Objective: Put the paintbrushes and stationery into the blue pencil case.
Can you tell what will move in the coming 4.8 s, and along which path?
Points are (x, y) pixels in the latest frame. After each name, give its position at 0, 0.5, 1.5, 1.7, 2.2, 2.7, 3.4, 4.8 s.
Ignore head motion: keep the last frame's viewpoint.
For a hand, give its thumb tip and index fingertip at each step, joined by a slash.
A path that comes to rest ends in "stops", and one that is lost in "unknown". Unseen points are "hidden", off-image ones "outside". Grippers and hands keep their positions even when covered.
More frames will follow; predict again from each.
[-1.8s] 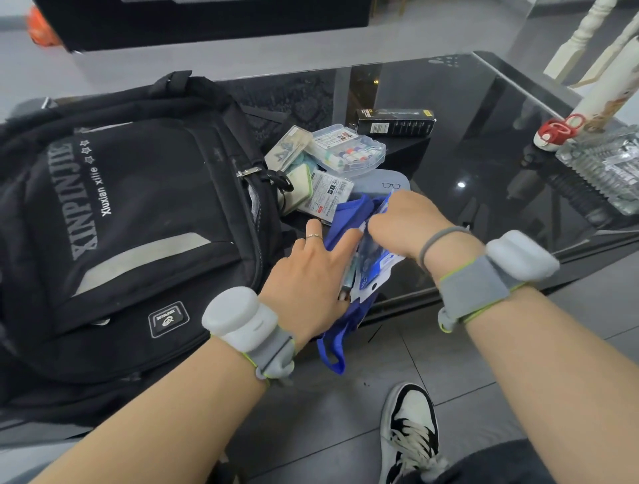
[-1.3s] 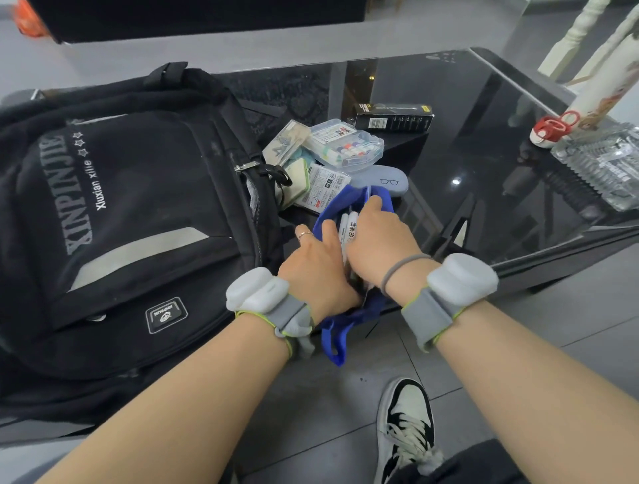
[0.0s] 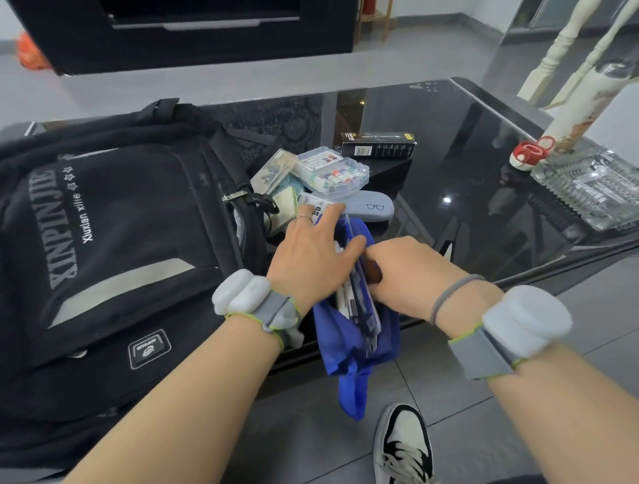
blue fabric pencil case: (355, 304) (356, 310) (371, 306) (369, 305) (362, 283) (368, 274) (368, 279) (354, 282)
blue and white stationery blister pack: (362, 294) (365, 297) hidden hidden (350, 252) (366, 254) (376, 258) (368, 264)
left hand: (359, 239)/(343, 209) (345, 234)/(355, 218) (349, 231)/(346, 226) (345, 233)/(338, 231) (304, 219)/(307, 217) (322, 230)/(330, 225) (368, 222)/(362, 225) (348, 242)/(344, 240)
right hand: (368, 279)/(375, 277) (359, 253)/(366, 251) (362, 220)/(362, 224) (356, 220)/(356, 227) (378, 243)/(374, 240) (402, 250)/(411, 246) (384, 242)/(392, 246) (387, 256)/(397, 265)

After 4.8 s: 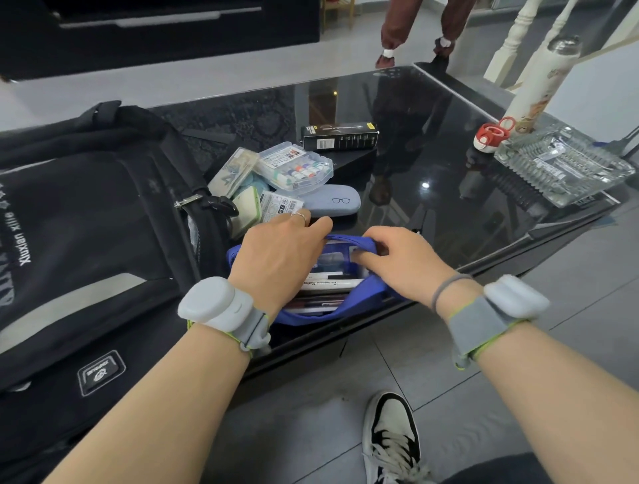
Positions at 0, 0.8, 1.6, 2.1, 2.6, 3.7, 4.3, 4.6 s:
blue fabric pencil case: (321, 279) (292, 287) (319, 273) (311, 239) (353, 245) (273, 243) (295, 240) (311, 266)
blue and white stationery blister pack: (334, 259) (270, 266) hidden hidden hidden hidden hidden hidden
left hand: (312, 239)/(308, 237) (220, 265)/(225, 260) (239, 267)/(237, 286) (251, 225)/(252, 240) (244, 208)/(250, 228) (241, 213)/(235, 213) (264, 196)/(265, 187) (297, 220)/(297, 219)
right hand: (353, 250)/(364, 258) (295, 265)/(291, 267) (289, 286)/(279, 283) (248, 242)/(266, 241) (253, 217)/(253, 210) (284, 164)/(291, 182) (315, 198)/(323, 211) (325, 208)/(334, 223)

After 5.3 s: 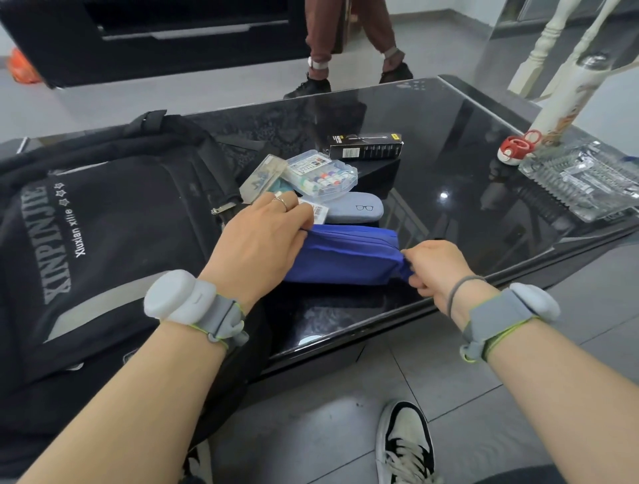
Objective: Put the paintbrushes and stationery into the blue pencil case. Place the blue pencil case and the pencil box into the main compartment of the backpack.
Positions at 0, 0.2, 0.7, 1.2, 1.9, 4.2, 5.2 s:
blue fabric pencil case: (341, 255) (337, 257) (308, 262) (317, 272) (211, 306) hidden hidden
black backpack: (112, 269) (112, 269) (112, 269) (112, 269) (92, 317) (53, 326) (112, 299)
white labeled 2B packet: (316, 212) (316, 212) (316, 212) (316, 212) (316, 212) (316, 212) (283, 235)
left hand: (303, 228)/(302, 226) (300, 229)/(300, 229) (250, 234)/(259, 210) (191, 371)/(189, 257) outside outside (67, 154)/(64, 132)
right hand: (404, 259)/(414, 258) (407, 256)/(408, 261) (344, 261)/(349, 247) (335, 274)/(346, 270) (253, 268)/(237, 276) (91, 218)/(110, 206) (300, 248)/(302, 217)

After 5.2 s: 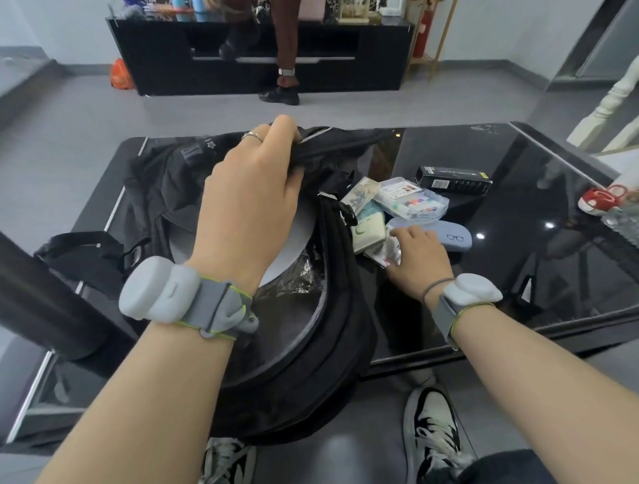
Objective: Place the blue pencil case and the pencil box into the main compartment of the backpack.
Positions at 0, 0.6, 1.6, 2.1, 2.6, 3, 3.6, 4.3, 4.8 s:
black backpack: (265, 284) (267, 283) (257, 283) (242, 282) (231, 296) (229, 289) (242, 289) stops
gray-blue glasses case: (445, 234) (429, 232) (408, 239) (381, 221) (245, 225) (263, 212) (283, 199) stops
white labeled 2B packet: (385, 250) (390, 267) (390, 267) (390, 267) (390, 267) (390, 267) (381, 269) (260, 251) (269, 232)
left hand: (293, 161)/(288, 144) (294, 158)/(291, 141) (224, 119)/(225, 112) (174, 84)/(180, 76) (185, 104)/(198, 92) (205, 112)/(211, 97) (202, 111)/(208, 99) (204, 110)/(210, 98) (208, 113)/(215, 104)
right hand: (392, 265)/(395, 237) (421, 254)/(427, 235) (413, 259)/(427, 234) (406, 236)/(393, 208) (245, 252)/(235, 206) (248, 229)/(260, 194) (368, 289)/(394, 247) (258, 245)/(302, 242) (290, 222)/(312, 222)

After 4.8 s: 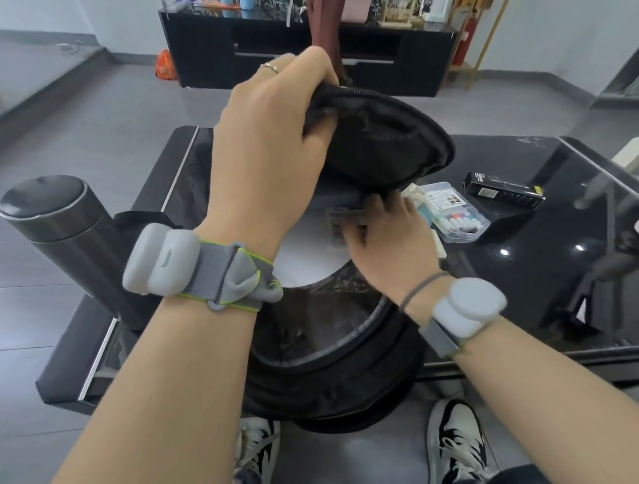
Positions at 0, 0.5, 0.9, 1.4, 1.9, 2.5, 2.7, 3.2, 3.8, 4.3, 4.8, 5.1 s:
black backpack: (315, 279) (316, 280) (320, 280) (320, 276) (319, 277) (323, 276) (323, 277) (330, 271) (334, 264) (323, 275) (308, 282) (309, 282)
white labeled 2B packet: (346, 226) (361, 231) stops
pale green square box: (438, 245) (418, 244) (418, 247) (375, 226) (345, 219) (355, 216) stops
clear flat beige case: (412, 196) (412, 196) (412, 196) (412, 196) (412, 196) (412, 196) (410, 198) (412, 199) (404, 197) (418, 226) (375, 245) (273, 231)
teal correction tape: (420, 218) (420, 218) (420, 218) (420, 218) (420, 218) (417, 219) (416, 219) (407, 203) (425, 215) (441, 225) (392, 275) (364, 260)
left hand: (322, 105)/(326, 97) (327, 116)/(332, 102) (330, 118)/(334, 105) (332, 121)/(337, 103) (340, 124)/(345, 108) (339, 123)/(344, 106) (345, 125)/(347, 110) (340, 121)/(344, 104) (339, 117)/(343, 103) (336, 116)/(338, 103) (318, 102)/(327, 86) (310, 99)/(321, 86)
right hand: (356, 217)/(375, 219) (407, 259)/(411, 247) (407, 259)/(412, 240) (357, 230)/(347, 211) (329, 237)/(332, 197) (410, 202)/(410, 209) (406, 225)/(414, 205) (399, 223)/(399, 221) (398, 209)/(400, 194) (415, 252)/(430, 234) (388, 296)/(364, 223) (292, 240)/(268, 219)

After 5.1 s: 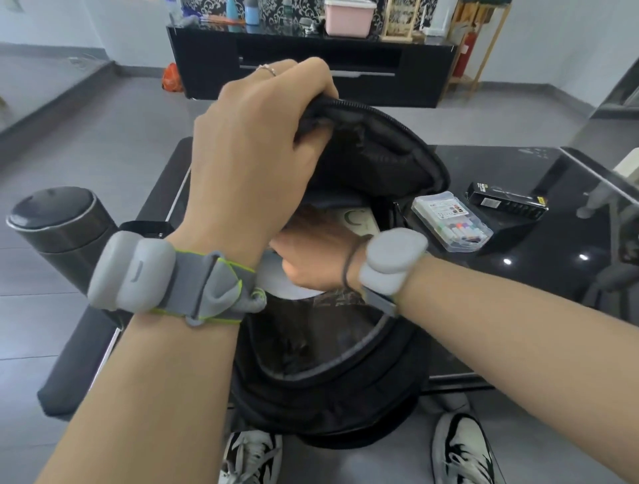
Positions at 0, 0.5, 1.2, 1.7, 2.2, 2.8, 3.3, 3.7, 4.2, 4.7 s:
black backpack: (315, 294) (310, 296) (311, 291) (322, 292) (327, 280) (374, 282) (380, 294) (365, 289) (364, 291) (355, 290)
clear flat beige case: (278, 242) (277, 244) (273, 265) (292, 267) (349, 286) stops
teal correction tape: (367, 272) (330, 252) (298, 235) (318, 234) (356, 256) stops
black stapler: (590, 322) (590, 322) (590, 322) (590, 322) (561, 313) (531, 304) (494, 281) (517, 250) (350, 249) (336, 247)
left hand: (317, 114)/(327, 102) (310, 115)/(318, 100) (316, 115)/(323, 104) (336, 135)/(338, 122) (414, 241)/(415, 230) (492, 228)/(492, 219) (435, 137)/(424, 133) (386, 112)/(382, 104) (386, 115)/(387, 107) (380, 123)/(382, 116)
right hand: (297, 251)/(272, 230) (309, 250)/(286, 225) (313, 278)/(281, 248) (320, 274)/(306, 251) (515, 299)/(525, 274) (504, 312)/(498, 306) (476, 287)/(484, 274) (516, 227)/(506, 235) (344, 257)/(328, 231) (358, 256)/(344, 228)

